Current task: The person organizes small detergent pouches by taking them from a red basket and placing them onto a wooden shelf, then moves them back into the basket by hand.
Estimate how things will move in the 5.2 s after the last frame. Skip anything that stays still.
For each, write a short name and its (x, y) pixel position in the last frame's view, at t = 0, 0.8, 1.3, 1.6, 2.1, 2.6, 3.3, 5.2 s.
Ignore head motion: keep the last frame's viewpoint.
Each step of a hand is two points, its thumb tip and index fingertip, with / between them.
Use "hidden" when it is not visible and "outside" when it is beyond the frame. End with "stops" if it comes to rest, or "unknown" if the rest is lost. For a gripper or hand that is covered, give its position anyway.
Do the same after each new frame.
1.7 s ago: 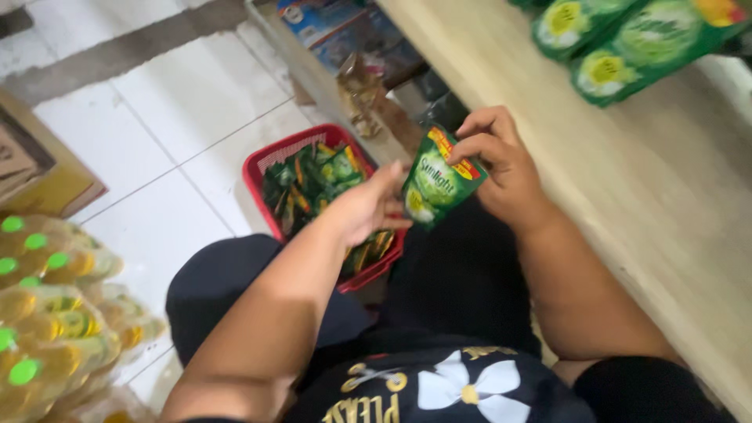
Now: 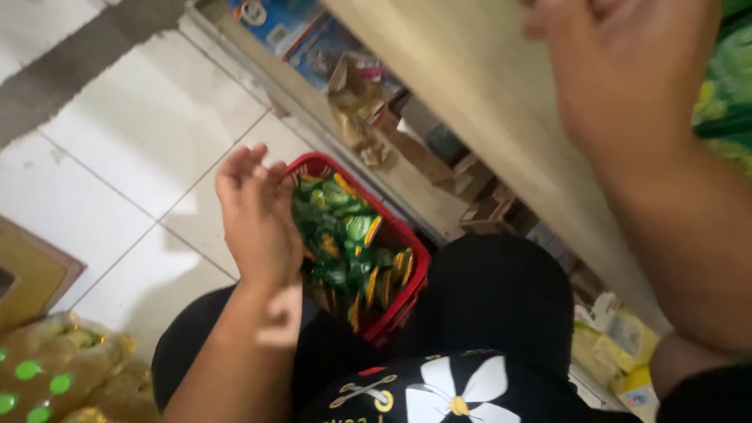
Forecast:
green Sunlight detergent pouch: (362, 229) (356, 206) (376, 195) (415, 184) outside outside hidden hidden
green Sunlight detergent pouch: hidden hidden hidden hidden hidden hidden (337, 193) outside
left hand: (258, 172)/(245, 150) (187, 173)/(171, 152) (310, 192)/(326, 181) (353, 218)/(358, 162) (326, 213)/(332, 163) (305, 205)/(312, 159) (219, 185)/(211, 166) (263, 166)/(253, 146)

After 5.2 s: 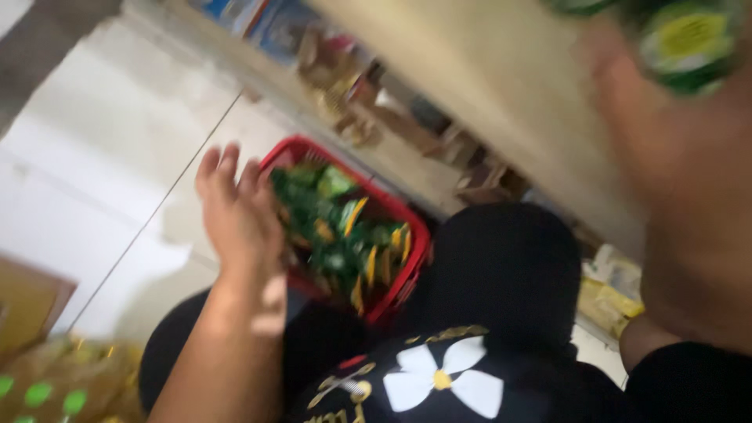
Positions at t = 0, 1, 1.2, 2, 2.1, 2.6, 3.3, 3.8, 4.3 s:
green Sunlight detergent pouch: (335, 182) (339, 172) (349, 170) outside outside hidden hidden hidden outside
green Sunlight detergent pouch: hidden hidden hidden hidden hidden hidden hidden (316, 227) (386, 197)
left hand: (223, 173)/(212, 154) (190, 166)/(178, 149) (191, 165)/(180, 152) (208, 153)/(190, 138) (209, 150)/(192, 132) (178, 150)/(164, 130) (152, 165)/(140, 146) (144, 172)/(131, 149) (186, 161)/(171, 146)
right hand: (527, 114)/(549, 64) (347, 172)/(351, 165) (381, 163)/(387, 142) outside outside (403, 229)/(400, 207) (356, 219)/(355, 209) (306, 218)/(300, 199) (415, 201)/(411, 188)

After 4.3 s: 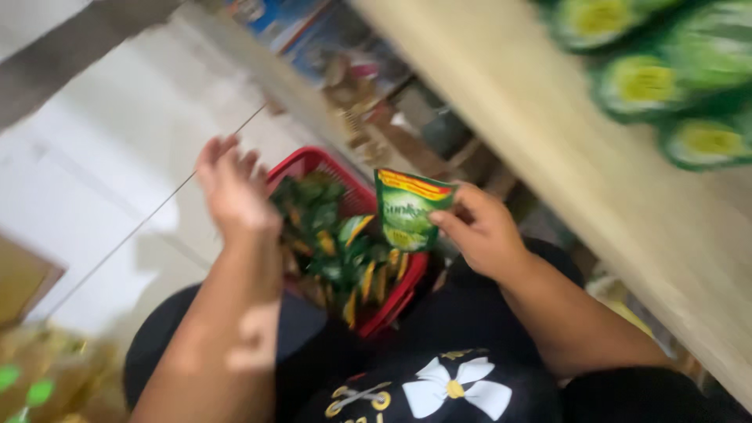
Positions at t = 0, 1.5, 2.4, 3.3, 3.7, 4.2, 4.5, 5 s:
green Sunlight detergent pouch: hidden hidden hidden (360, 238) (345, 217) stops
left hand: (228, 152)/(213, 137) (169, 162)/(150, 141) (158, 167)/(137, 146) (169, 164)/(157, 150) (169, 169)/(150, 146) (168, 166)/(151, 143) (172, 164)/(158, 141) (252, 168)/(233, 157)
right hand: (436, 216)/(434, 204) (397, 228)/(396, 210) (315, 225)/(310, 215) (396, 247)/(389, 250) (323, 252)/(313, 248) (313, 251)/(308, 226) (317, 240)/(316, 235) (355, 172)/(347, 166)

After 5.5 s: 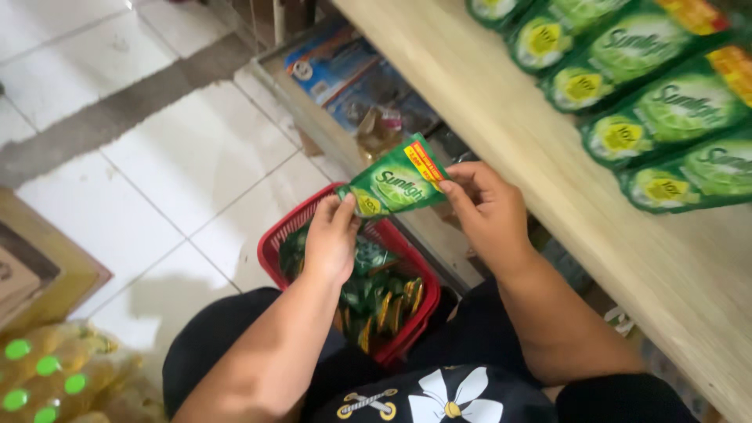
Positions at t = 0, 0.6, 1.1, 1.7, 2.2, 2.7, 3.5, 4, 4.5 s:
green Sunlight detergent pouch: (397, 182) (450, 100) outside hidden hidden hidden outside stops
green Sunlight detergent pouch: hidden hidden hidden hidden hidden (310, 218) (437, 170) outside hidden
left hand: (350, 197)/(353, 196) (385, 200)/(347, 162) (357, 208)/(330, 179) (297, 168)/(270, 147) (154, 193)/(124, 176) (198, 184)/(175, 168) (392, 199)/(382, 169) (382, 202)/(381, 180) (254, 172)/(255, 160)
right hand: (446, 184)/(448, 173) (525, 72)/(526, 62) outside (483, 38)/outside (309, 252)/(301, 235) (315, 222)/(310, 218) (478, 165)/(485, 148) outside (439, 177)/(444, 140)

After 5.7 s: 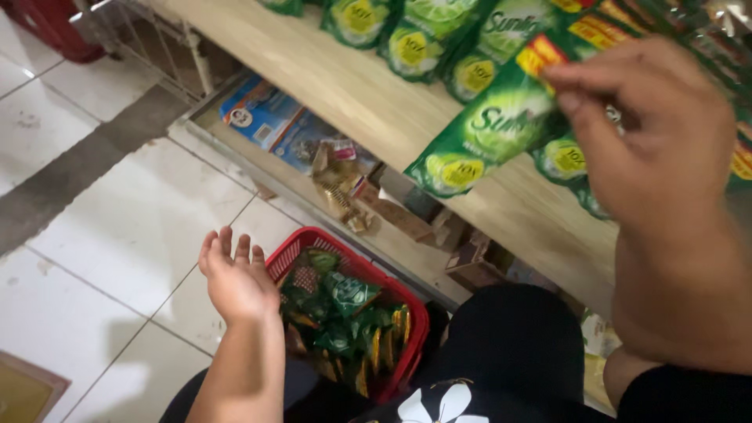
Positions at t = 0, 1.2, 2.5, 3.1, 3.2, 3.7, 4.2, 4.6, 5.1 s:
green Sunlight detergent pouch: (493, 121) hidden hidden (497, 28) stops
green Sunlight detergent pouch: hidden hidden (322, 254) (539, 83) (546, 78) hidden hidden hidden (530, 58)
green Sunlight detergent pouch: hidden hidden hidden hidden hidden hidden (297, 257) (327, 248) (596, 153)
left hand: (213, 248)/(210, 236) (179, 237)/(175, 225) (209, 240)/(202, 230) (221, 239)/(215, 229) (224, 239)/(217, 230) (205, 238)/(196, 228) (169, 252)/(160, 239) (199, 239)/(187, 231) (209, 228)/(196, 224)
right hand: (562, 96)/(548, 82) (335, 275)/(326, 258) (333, 260)/(331, 255) (578, 102)/(580, 92) (591, 83)/(589, 77) (425, 244)/(420, 219) (306, 265)/(302, 254) (359, 242)/(350, 237) (664, 142)/(650, 120)

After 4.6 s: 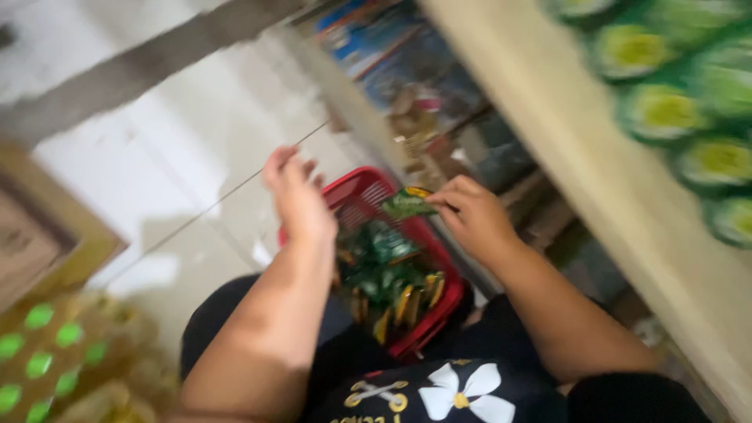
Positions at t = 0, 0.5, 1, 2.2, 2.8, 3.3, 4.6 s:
green Sunlight detergent pouch: (408, 204) outside outside stops
green Sunlight detergent pouch: hidden hidden hidden (374, 199) outside outside hidden
left hand: (292, 160)/(281, 149) (300, 152)/(287, 144) (301, 147)/(288, 137) (247, 167)/(254, 151) (273, 151)/(270, 144) (264, 153)/(260, 145) (237, 155)/(246, 135)
right hand: (440, 208)/(433, 201) outside outside (389, 203)/(392, 194) outside outside (328, 249)/(321, 238)

